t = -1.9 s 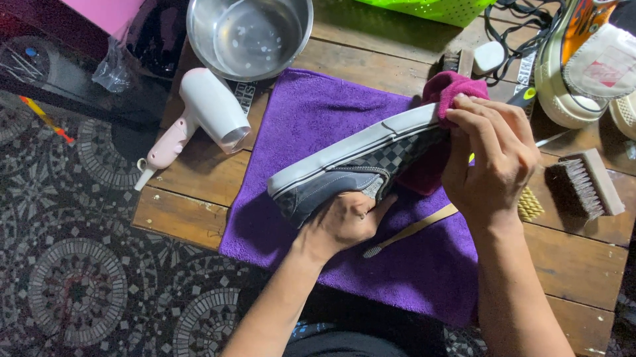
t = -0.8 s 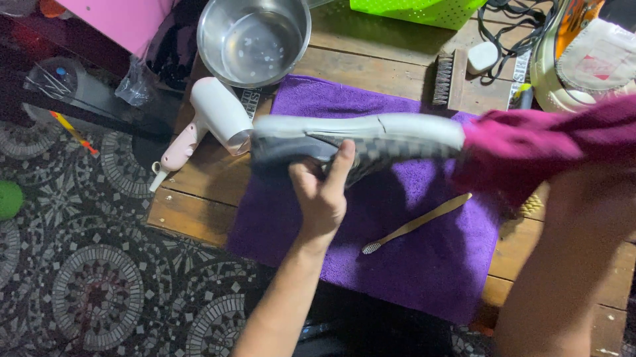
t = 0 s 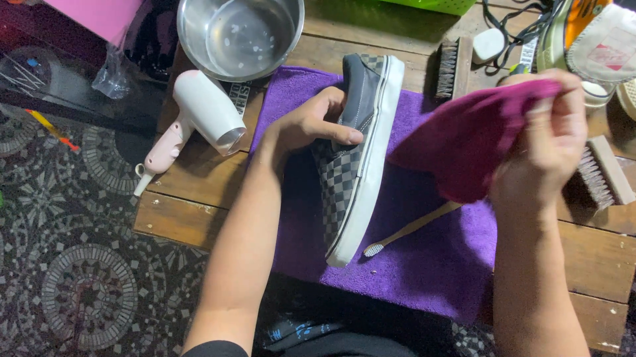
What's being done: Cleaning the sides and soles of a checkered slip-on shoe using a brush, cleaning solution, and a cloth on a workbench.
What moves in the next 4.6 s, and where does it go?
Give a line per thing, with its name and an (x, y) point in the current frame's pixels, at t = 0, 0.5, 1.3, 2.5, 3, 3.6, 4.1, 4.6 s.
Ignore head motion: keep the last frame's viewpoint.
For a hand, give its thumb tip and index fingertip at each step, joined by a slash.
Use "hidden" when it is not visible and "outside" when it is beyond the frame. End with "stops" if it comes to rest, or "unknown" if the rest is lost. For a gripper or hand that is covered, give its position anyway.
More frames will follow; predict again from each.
checkered slip-on shoe: (356, 157) (348, 153) (350, 143) (363, 131) (369, 129) (366, 131) (363, 127) (357, 120)
magenta cloth: (472, 137) (386, 133) stops
yellow brush with black grip: (519, 73) (519, 73) (519, 73) (281, 16) (278, 15) (274, 13) (288, 11) (485, 165)
left hand: (360, 140)/(355, 137) (346, 139)/(352, 124) (369, 111)/(362, 110) (364, 112)/(369, 69) (371, 116)/(357, 49) (368, 112)/(365, 62) (366, 116)/(363, 66) (357, 115)/(362, 77)
right hand: (531, 94)/(527, 92) (543, 136)/(515, 115) (490, 109)/(480, 87) (387, 17)/outside unknown

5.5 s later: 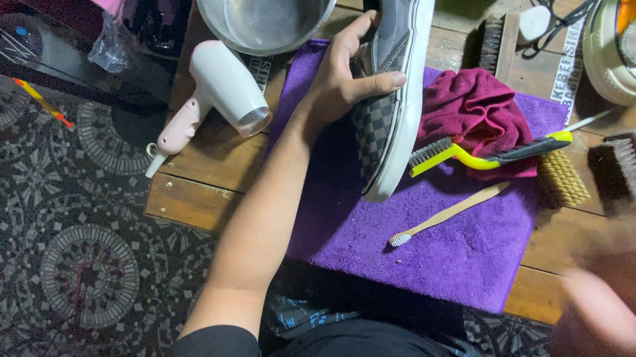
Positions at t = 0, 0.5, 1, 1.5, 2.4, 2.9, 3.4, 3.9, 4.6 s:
yellow brush with black grip: (489, 162) (489, 162) (489, 162) (491, 155) (476, 165) (443, 148) (409, 154) (402, 145) (385, 159)
left hand: (398, 78)/(402, 23) (394, 78)/(397, 17) (403, 81)/(402, 36) (406, 79)/(401, 37) (410, 77)/(403, 32) (416, 82)/(397, 42) (414, 83)/(391, 30) (421, 74)/(381, 63) (412, 74)/(391, 75)

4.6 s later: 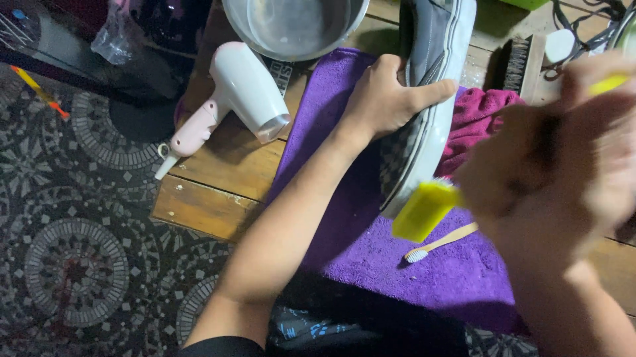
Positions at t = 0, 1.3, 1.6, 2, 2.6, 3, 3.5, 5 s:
yellow brush with black grip: (472, 190) (482, 164) (480, 157) (461, 197) (449, 253) (471, 232) (482, 230) (525, 133)
left hand: (451, 88)/(421, 87) (460, 90)/(414, 82) (457, 92)/(412, 84) (464, 90)/(410, 72) (459, 90)/(419, 83) (462, 92)/(424, 90) (462, 93)/(424, 92) (465, 95)/(418, 90)
right hand: (618, 66)/(570, 136) (599, 9)/(566, 57) (577, 19)/(545, 66) (590, 122)/(552, 97) (501, 321)/(491, 293) (556, 287)/(545, 254) (635, 292)/(569, 235) outside

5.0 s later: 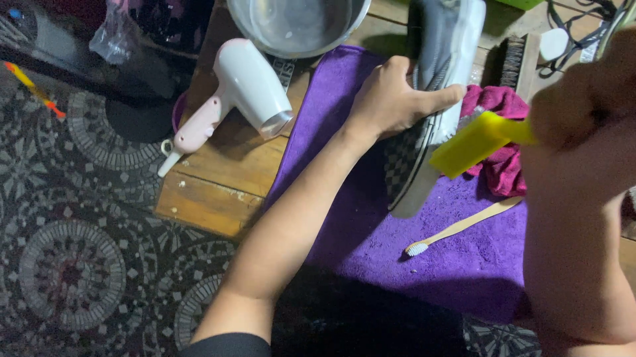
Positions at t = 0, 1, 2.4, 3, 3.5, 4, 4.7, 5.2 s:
yellow brush with black grip: (519, 131) (480, 119) hidden (553, 146) (541, 171) (520, 163) (516, 154) (511, 182)
left hand: (461, 94)/(416, 90) (459, 98)/(422, 105) (457, 89)/(416, 100) (456, 77)/(423, 94) (459, 76)/(421, 96) (461, 79)/(419, 99) (461, 78)/(421, 97) (465, 82)/(423, 98)
right hand: outside/(626, 116) outside/(536, 33) unknown

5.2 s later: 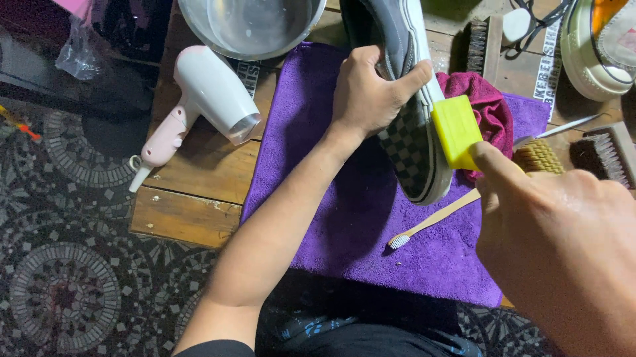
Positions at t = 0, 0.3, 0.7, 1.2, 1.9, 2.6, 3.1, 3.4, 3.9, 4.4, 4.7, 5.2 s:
checkered slip-on shoe: (403, 94) (404, 94) (406, 94) (407, 94) (411, 91) (413, 92) (415, 95) (416, 97) (414, 99) (416, 99) stops
yellow brush with black grip: (485, 164) (487, 163) (490, 164) (483, 132) (483, 123) (486, 132) (482, 136) (487, 162) (478, 223) (470, 244) (474, 240) (475, 210)
right hand: (493, 191)/(487, 172) (495, 191)/(487, 166) (504, 184)/(494, 171) (498, 151)/(480, 129) (505, 150)/(472, 124) (500, 149)/(475, 137) (500, 172)/(476, 127) (499, 205)/(476, 149) (476, 246)/(470, 201) (461, 260)/(464, 222) (469, 256)/(474, 220) (474, 218)/(476, 186)

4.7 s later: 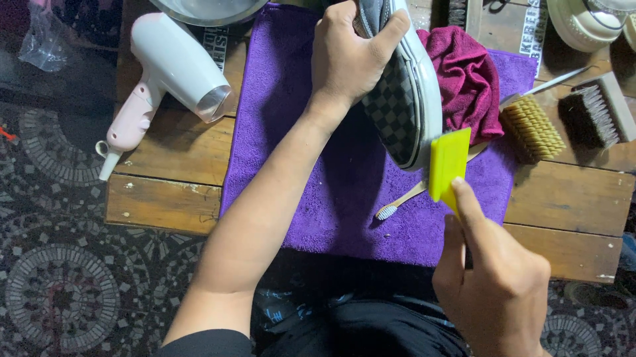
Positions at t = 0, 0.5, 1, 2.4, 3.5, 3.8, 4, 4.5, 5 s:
checkered slip-on shoe: (396, 58) (396, 58) (396, 57) (389, 57) (390, 59) (399, 53) (395, 55) (405, 46) (401, 59)
yellow brush with black grip: (459, 203) (459, 171) (475, 111) (468, 145) (480, 131) (504, 96) (537, 69) (547, 75) (543, 102)
left hand: (405, 15)/(368, 42) (404, 15)/(372, 44) (405, 14)/(371, 46) (400, 14)/(369, 46) (408, 10)/(371, 47) (423, 77)/(394, 10) (408, 89)/(392, 17) (434, 59)/(389, 23) (437, 65)/(384, 27)
right hand: (455, 220)/(458, 182) (458, 180)/(458, 145) (470, 119)/(464, 85) (467, 154)/(471, 118) (473, 127)/(481, 96) (511, 98)/(500, 85) (553, 74)/(533, 46) (559, 80)/(532, 68) (490, 150)/(542, 99)

